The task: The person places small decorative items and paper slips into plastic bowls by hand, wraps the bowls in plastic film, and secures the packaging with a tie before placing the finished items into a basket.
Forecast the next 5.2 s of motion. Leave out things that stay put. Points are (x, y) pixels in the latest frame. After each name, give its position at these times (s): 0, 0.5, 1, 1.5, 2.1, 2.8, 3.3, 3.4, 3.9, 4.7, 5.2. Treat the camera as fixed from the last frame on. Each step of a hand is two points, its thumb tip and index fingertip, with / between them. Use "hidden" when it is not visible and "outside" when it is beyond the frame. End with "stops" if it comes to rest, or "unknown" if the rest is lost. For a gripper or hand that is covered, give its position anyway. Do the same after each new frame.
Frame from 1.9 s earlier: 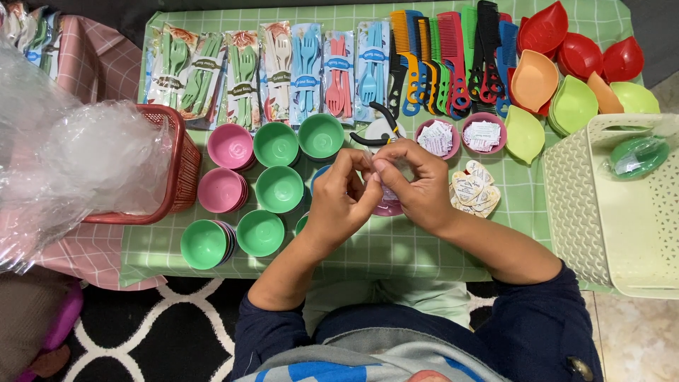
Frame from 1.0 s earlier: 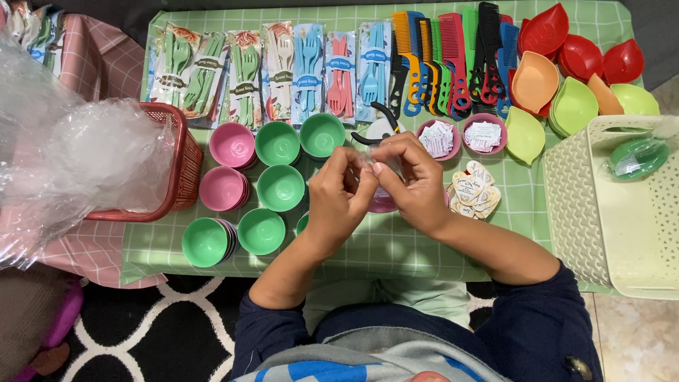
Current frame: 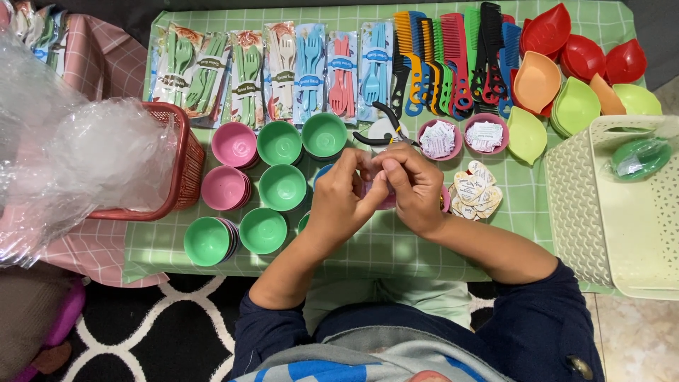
pink bowl wrapped in clear plastic: (380, 190) (381, 193) (376, 193) (376, 191) (375, 194) (372, 208) (382, 197) (378, 193) (372, 192) (365, 191) (366, 191)
pink bowl of shiny twist ties: (441, 198) (441, 198) (441, 198) (441, 198) (441, 198) (441, 198) (441, 198) (441, 198) (441, 198) (441, 198) (422, 209)
left hand: (381, 177)/(370, 170) (374, 171)/(371, 175) (363, 162)/(368, 169) (361, 164)/(375, 167) (364, 174)/(373, 176) (375, 188)/(396, 186) (374, 169)/(384, 173) (368, 158)/(380, 160) (362, 144)/(376, 152) (352, 150)/(362, 157) (354, 150)/(364, 157)
right hand: (389, 158)/(374, 163) (391, 161)/(376, 156) (373, 173)/(374, 171) (378, 166)/(378, 157) (381, 170)/(376, 172) (394, 172)/(391, 175) (392, 150)/(380, 135) (379, 176)/(374, 125) (361, 168)/(366, 134) (420, 196)/(421, 194) (418, 206)/(421, 204)

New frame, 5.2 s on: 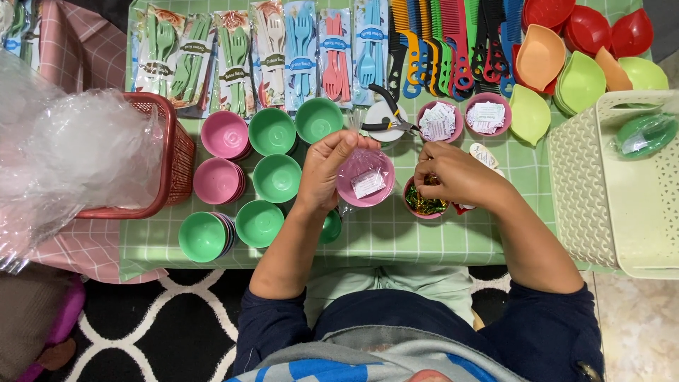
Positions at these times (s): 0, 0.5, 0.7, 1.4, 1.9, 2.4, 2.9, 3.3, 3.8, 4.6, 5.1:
pink bowl wrapped in clear plastic: (365, 178) (364, 177) (363, 177) (364, 179) (373, 195) (377, 198) (368, 185) (371, 195) (368, 184) (399, 185) (408, 199)
pink bowl of shiny twist ties: (426, 197) (425, 197) (422, 186) (410, 162) (418, 164) stops
gold twist tie: hidden hidden hidden (414, 141) (395, 144) (395, 149) (395, 153) (404, 161) (411, 156) (379, 164) (384, 172)
left hand: (351, 135)/(361, 143) (351, 136)/(361, 143) (351, 136)/(361, 143) (359, 141)/(367, 148) (369, 150)/(377, 162) (369, 158)/(379, 170) (390, 172)/(395, 170) (388, 178)/(396, 184) (381, 167)/(386, 165) (384, 173)/(382, 168) (381, 180)/(386, 173)
right hand: (419, 190)/(422, 188) (426, 176)/(418, 173) (427, 165)/(420, 163) (430, 148)/(420, 143) (410, 140)/(404, 145) (409, 139)/(405, 148) (400, 142)/(397, 148) (409, 158)/(413, 165) (422, 151)/(424, 153) (384, 163)/(388, 162) (389, 165)/(389, 165)

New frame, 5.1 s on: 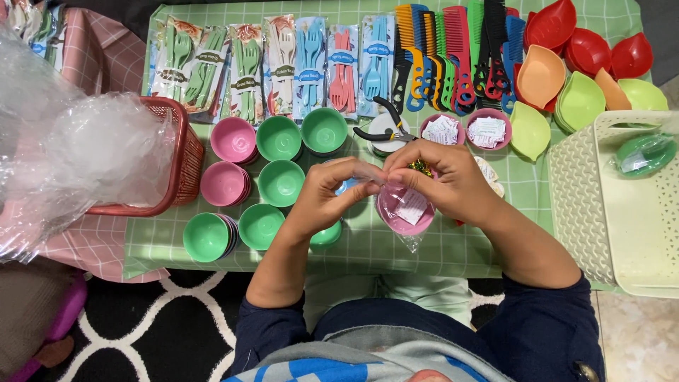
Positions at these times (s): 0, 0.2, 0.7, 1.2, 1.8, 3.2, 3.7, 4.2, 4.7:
pink bowl wrapped in clear plastic: (406, 207) (409, 210) (404, 194) (394, 193) (390, 192) (382, 193) (382, 198) (387, 185) (378, 185)
gold twist tie: (384, 180) (385, 180) (381, 172) (383, 166) (380, 164) (382, 157) (399, 139) hidden hidden
left hand: (381, 188)/(386, 181) (383, 186)/(387, 182) (376, 177)/(381, 167) (365, 163)/(376, 162) (372, 168)/(377, 162) (387, 171)/(383, 166) (389, 173)/(383, 171) (394, 186)/(385, 147) (384, 180)/(378, 157)
right hand: (390, 174)/(389, 174) (391, 173)/(389, 173) (384, 168)/(380, 166) (385, 170)/(381, 165) (385, 165)/(383, 159) (379, 141)/(376, 143) (403, 130)/(381, 121) (382, 138)/(381, 137) (376, 141)/(375, 141)

